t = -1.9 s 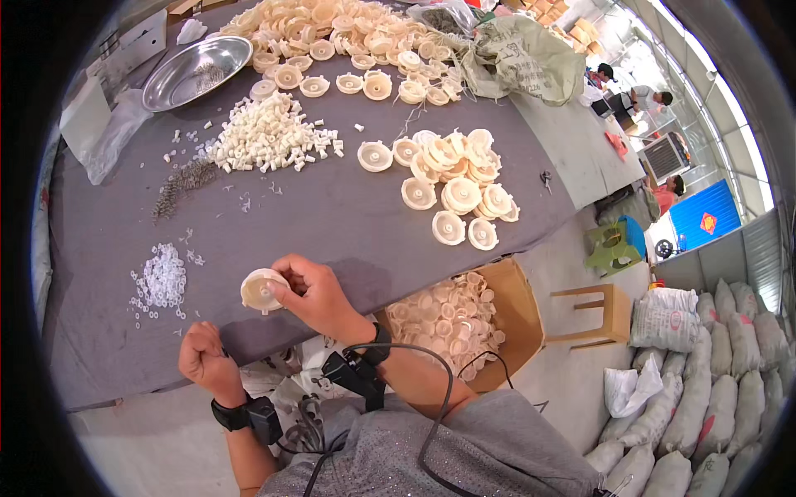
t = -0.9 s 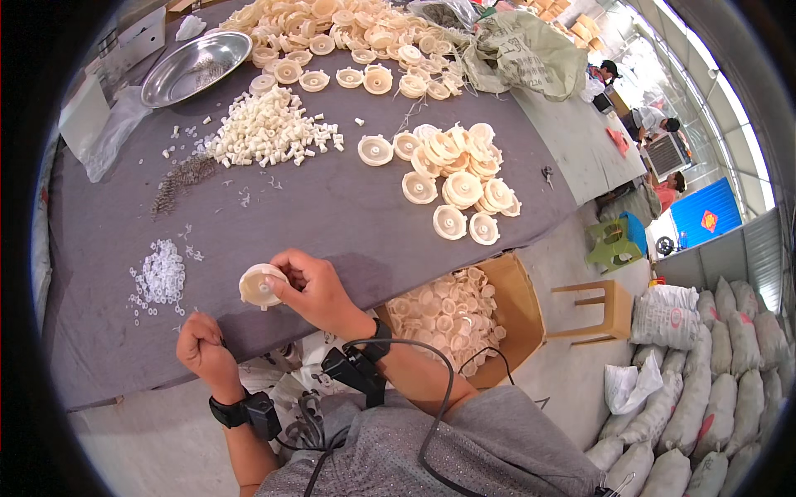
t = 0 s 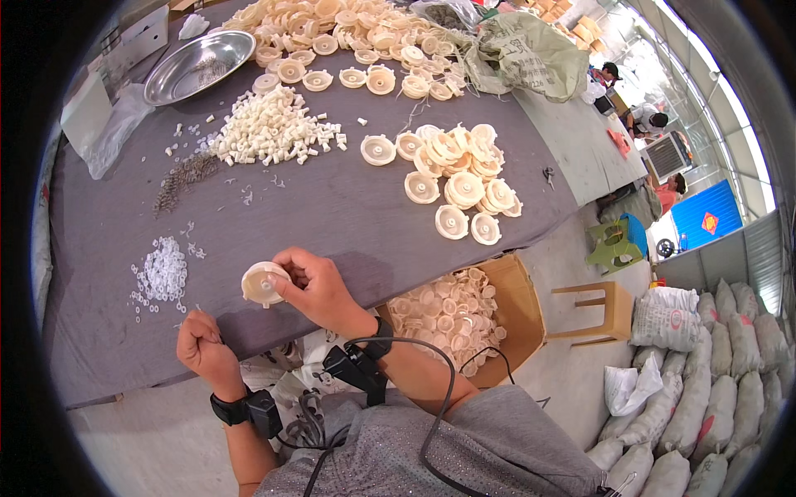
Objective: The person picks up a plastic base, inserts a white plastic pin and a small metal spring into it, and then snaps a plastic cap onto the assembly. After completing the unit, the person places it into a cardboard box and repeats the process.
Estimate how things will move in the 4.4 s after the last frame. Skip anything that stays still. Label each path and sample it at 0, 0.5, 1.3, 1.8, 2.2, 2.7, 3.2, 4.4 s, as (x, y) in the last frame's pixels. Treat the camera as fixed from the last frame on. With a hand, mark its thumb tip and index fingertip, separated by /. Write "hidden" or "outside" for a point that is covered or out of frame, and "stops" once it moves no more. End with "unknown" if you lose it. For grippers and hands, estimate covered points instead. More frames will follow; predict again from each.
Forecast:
cream round plastic base: (264, 282) (264, 282) (263, 282) (263, 282) (264, 283) (264, 283) hidden (467, 136)

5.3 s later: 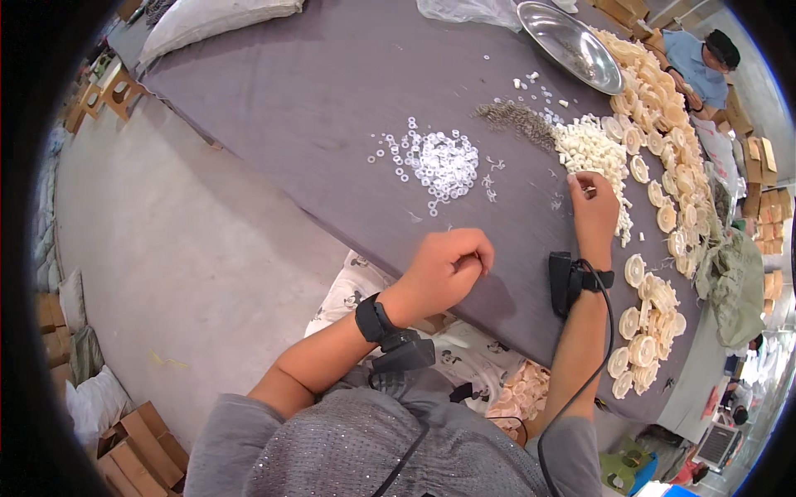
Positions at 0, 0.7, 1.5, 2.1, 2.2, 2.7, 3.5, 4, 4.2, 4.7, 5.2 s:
white plastic pin: (573, 178) (556, 168) (552, 162) (562, 155) (577, 158) (560, 171) (564, 182) (560, 174) (554, 172) (557, 180) (556, 183)
small metal spring: hidden hidden (489, 118) (548, 149) (559, 159) (556, 174) (560, 189) (557, 181) stops
left hand: (465, 259)/(479, 264) (480, 126)/(488, 113) (484, 120)/(494, 106) (536, 150)/(543, 139) (550, 165)/(554, 154) (550, 181)/(556, 168) (552, 198)/(557, 185) (553, 190)/(554, 176) (548, 184)/(550, 168) (532, 195)/(539, 176) (400, 125)/(403, 106)
right hand: (573, 180)/(578, 180) (555, 176)/(558, 163) (551, 170)/(554, 157) (567, 167)/(566, 155) (578, 168)/(577, 155) (563, 178)/(564, 164) (573, 189)/(574, 184) (566, 182)/(568, 175) (562, 180)/(561, 173) (559, 187)/(556, 176) (554, 189)/(560, 186)

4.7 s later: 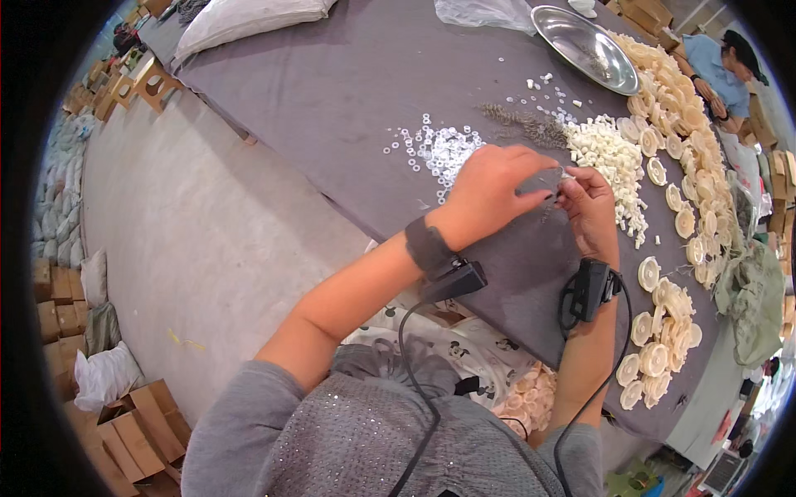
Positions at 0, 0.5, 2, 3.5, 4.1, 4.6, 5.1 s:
cream round plastic base: (685, 222) (685, 222) (685, 222) (709, 210) (613, 179) (595, 201) (601, 199)
white plastic pin: (566, 175) (565, 179) (598, 173) hidden (659, 214) (595, 211) (603, 206)
small metal spring: (560, 171) (563, 177) hidden hidden hidden (592, 206) hidden
left hand: (538, 188)/(544, 169) (416, 122)/(419, 104) (548, 191)/(555, 176) (698, 209)/(700, 197) (603, 155)/(620, 171) (591, 181)/(627, 197) (604, 170)/(621, 186)
right hand: (567, 182)/(566, 171) (563, 185)/(570, 182) (603, 181)/(599, 170) (586, 174)/(580, 168) (665, 221)/(664, 208) (602, 221)/(598, 209) (608, 214)/(607, 202)

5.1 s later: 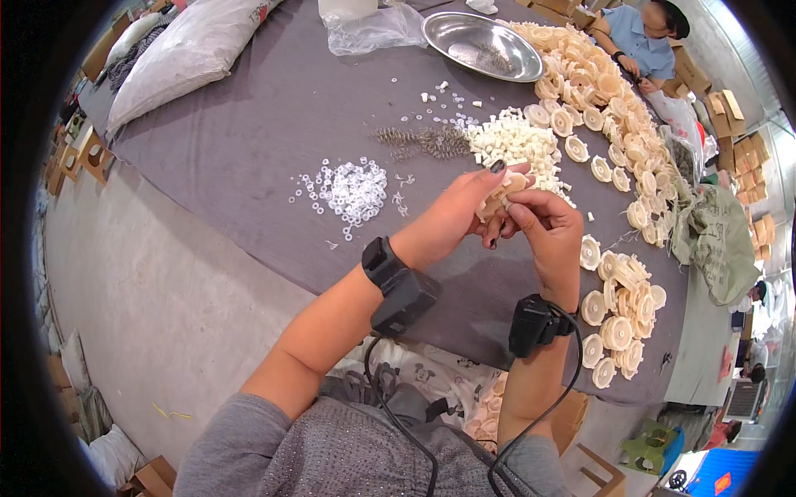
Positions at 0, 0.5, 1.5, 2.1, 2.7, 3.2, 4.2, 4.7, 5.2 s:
cream round plastic base: (500, 198) (499, 206) (493, 195) (489, 189) (509, 174) (512, 175) (505, 170) (514, 176) (513, 179)
white plastic pin: (507, 203) (500, 200) (486, 195) (487, 190) (505, 178) stops
left hand: (498, 167)/(527, 176) (504, 174)/(520, 169) (490, 172)/(515, 161) (481, 167)/(511, 152) (512, 180)/(512, 166) (509, 187)/(507, 168) (491, 162)/(504, 148) (520, 194)/(515, 157) (514, 193)/(511, 162)
right hand: (515, 209)/(511, 198) (507, 201)/(511, 194) (496, 200)/(493, 196) (490, 200)/(491, 195) (505, 193)/(501, 180) (517, 189)/(513, 179) stops

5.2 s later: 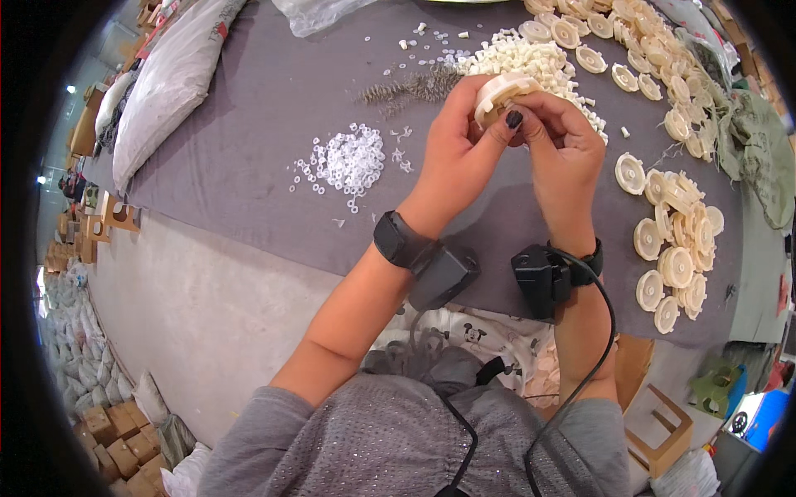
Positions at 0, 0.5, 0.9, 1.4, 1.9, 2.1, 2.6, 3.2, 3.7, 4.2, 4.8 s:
cream round plastic base: (505, 99) (508, 112) (433, 169) (356, 246) (349, 318) (360, 364) (405, 381) (412, 392) (444, 364) (692, 225) (678, 235)
white plastic pin: (507, 107) (452, 158) (410, 199) (367, 244) (358, 309) (354, 350) (396, 374) hidden hidden hidden hidden
small translucent plastic cap: hidden hidden hidden (457, 166) (400, 279) (380, 335) (380, 370) hidden hidden hidden hidden
left hand: (515, 116)/(505, 82) (507, 112)/(513, 96) (431, 165)/(437, 151) (362, 246)/(372, 221) (359, 321)/(346, 294) (362, 380)/(341, 343) (395, 402)/(370, 413) (393, 397)/(371, 433) (413, 356)/(427, 349) (492, 255)/(508, 242) (481, 264)/(488, 265)
right hand: (522, 112)/(518, 101) (518, 114)/(531, 112) (458, 171)/(466, 158) (463, 160)/(465, 149) (405, 270)/(402, 251) (387, 335)/(376, 319) (385, 368)/(377, 352) (400, 406)/(382, 382) (428, 391)/(427, 341) (697, 238)/(708, 231) (483, 172)/(489, 155)

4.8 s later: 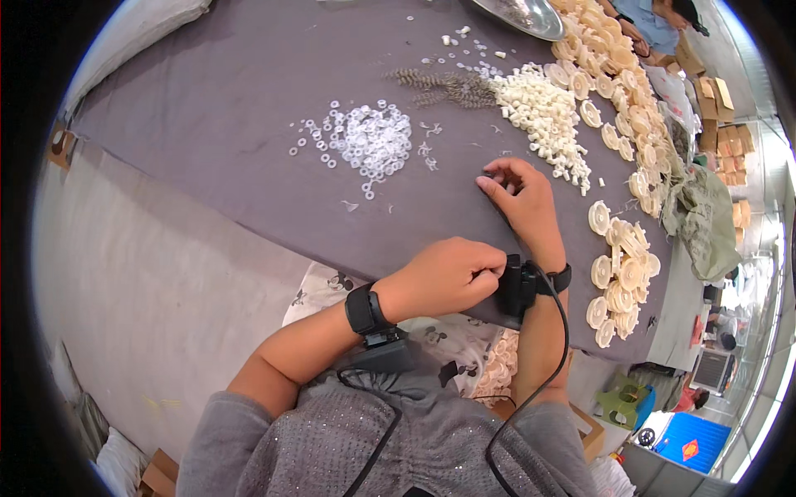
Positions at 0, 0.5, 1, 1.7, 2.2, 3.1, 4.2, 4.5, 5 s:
cream round plastic base: (556, 75) (556, 75) (556, 75) (556, 75) (556, 75) (556, 75) (570, 65) (565, 114) (552, 149)
small metal spring: (483, 175) (473, 204) (475, 205) (469, 202) (480, 217) (481, 165) (563, 152) (589, 150) (552, 159)
white plastic pin: hidden hidden (559, 173) (480, 209) (486, 215) (485, 168) (563, 160) (588, 159) (554, 166)
left hand: (486, 274)/(490, 276) (477, 211)/(476, 194) (465, 209)/(464, 197) (457, 202)/(459, 184) (472, 222)/(471, 205) (449, 92)/(457, 63) (565, 66)/(552, 53) (562, 87)/(566, 119) (538, 137)/(538, 135)
right hand: (487, 187)/(495, 173) (476, 217)/(481, 202) (555, 181)/(561, 171) (494, 211)/(491, 202) (499, 212)/(489, 205) (497, 169)/(488, 165) (523, 153)/(519, 145) (592, 171)/(590, 157) (561, 176)/(558, 161)

